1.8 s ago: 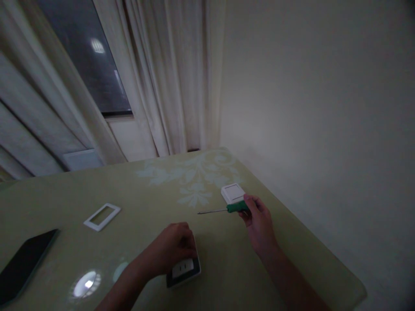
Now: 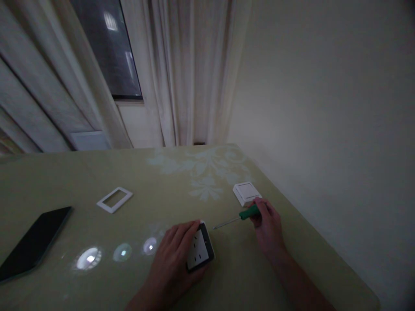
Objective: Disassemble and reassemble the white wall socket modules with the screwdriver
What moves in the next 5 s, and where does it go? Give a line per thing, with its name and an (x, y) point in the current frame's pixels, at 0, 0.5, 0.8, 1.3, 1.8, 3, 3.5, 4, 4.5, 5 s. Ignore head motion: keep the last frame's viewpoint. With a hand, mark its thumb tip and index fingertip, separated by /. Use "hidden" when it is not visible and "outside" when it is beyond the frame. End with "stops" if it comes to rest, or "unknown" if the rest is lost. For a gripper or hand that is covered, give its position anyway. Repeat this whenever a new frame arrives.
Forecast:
green-handled screwdriver: (243, 215) (241, 220) (212, 209) (209, 206) (198, 206) (201, 209) (207, 207) (198, 210) (199, 205) (200, 206)
left hand: (198, 258)/(200, 223) (198, 257)/(197, 222) (197, 257)/(202, 233) (196, 256)/(198, 231) (197, 257)/(199, 230) stops
right hand: (256, 198)/(254, 203) (253, 192)/(254, 197) (210, 187)/(213, 192) (205, 188)/(207, 193) (196, 211)/(182, 203) (192, 210)/(185, 192) (194, 206)/(186, 187) (197, 206)/(184, 190) (196, 209)/(183, 188) (194, 211)/(183, 197)

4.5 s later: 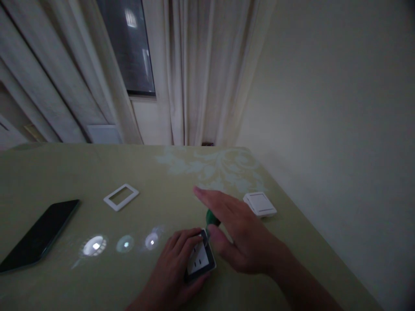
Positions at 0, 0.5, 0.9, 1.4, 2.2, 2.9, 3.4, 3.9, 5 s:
green-handled screwdriver: (211, 221) (212, 221) (212, 218) (208, 212) (204, 222) (211, 213) (208, 221) (207, 212) (195, 217)
white socket module with dark rim: (198, 257) (198, 255) (197, 249) (197, 247) (196, 248) (197, 247) (196, 248) (196, 247) (204, 255)
left hand: (200, 269)/(205, 241) (199, 266)/(204, 239) (200, 259)/(201, 234) (200, 256)/(198, 229) (200, 255)/(198, 229) (198, 256)/(198, 229) (198, 257)/(199, 230) (192, 262)/(196, 225) (196, 271)/(204, 236)
right hand: (207, 225)/(193, 198) (204, 227)/(193, 209) (201, 220)/(194, 203) (197, 220)/(193, 202) (201, 223)/(192, 211) (198, 219)/(205, 203) (205, 232)/(194, 209) (202, 223)/(199, 206) (184, 232)/(192, 220)

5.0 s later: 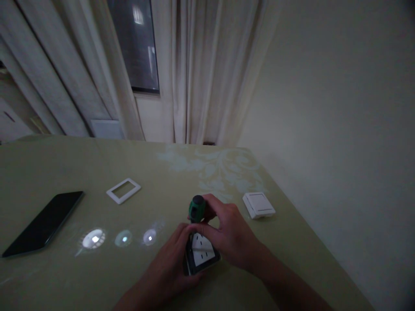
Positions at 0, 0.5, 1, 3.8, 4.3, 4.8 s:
green-handled screwdriver: (196, 213) (192, 216) (188, 220) hidden (237, 226) (247, 233)
white socket module with dark rim: (202, 251) (201, 252) (202, 250) (208, 265) stops
right hand: (185, 226)/(193, 215) (182, 233)/(190, 217) (186, 240)/(181, 218) unknown

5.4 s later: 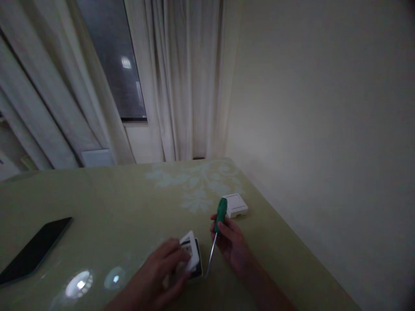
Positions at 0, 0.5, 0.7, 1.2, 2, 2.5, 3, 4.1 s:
green-handled screwdriver: (218, 228) (217, 229) (215, 230) (214, 237) (206, 238) (209, 239) stops
white socket cover frame: (183, 257) (185, 259) (186, 259) (185, 256) (190, 266) (190, 263) (185, 256) (186, 258)
left hand: (182, 269)/(188, 261) (183, 286)/(188, 240) (181, 287)/(186, 241) (180, 278)/(182, 240) (191, 292)/(186, 239) (185, 278)/(186, 242) (182, 279)/(184, 242) (181, 288)/(186, 246)
right hand: (218, 224)/(213, 219) (217, 224)/(213, 220) (215, 223)/(211, 221) (211, 225)/(204, 229) (196, 245)/(197, 240) (195, 248)/(199, 238) (196, 247)/(199, 235) (200, 242)/(200, 238)

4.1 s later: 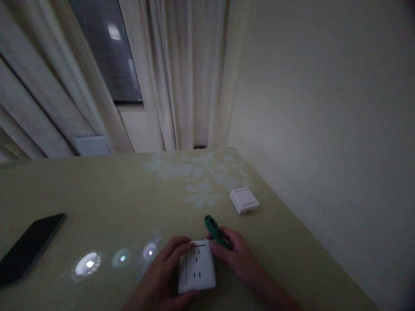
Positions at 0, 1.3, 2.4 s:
green-handled screwdriver: (220, 237) (220, 229) (270, 216)
left hand: (190, 288)/(193, 246) (191, 287)/(189, 238) unknown
right hand: (210, 243)/(209, 236) (218, 230)/(217, 224) (274, 208)/(267, 201)

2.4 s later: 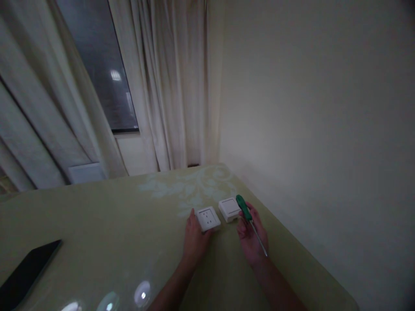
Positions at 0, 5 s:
green-handled screwdriver: (249, 218) (187, 282)
right hand: (250, 210)/(247, 205) (185, 296)/(190, 288)

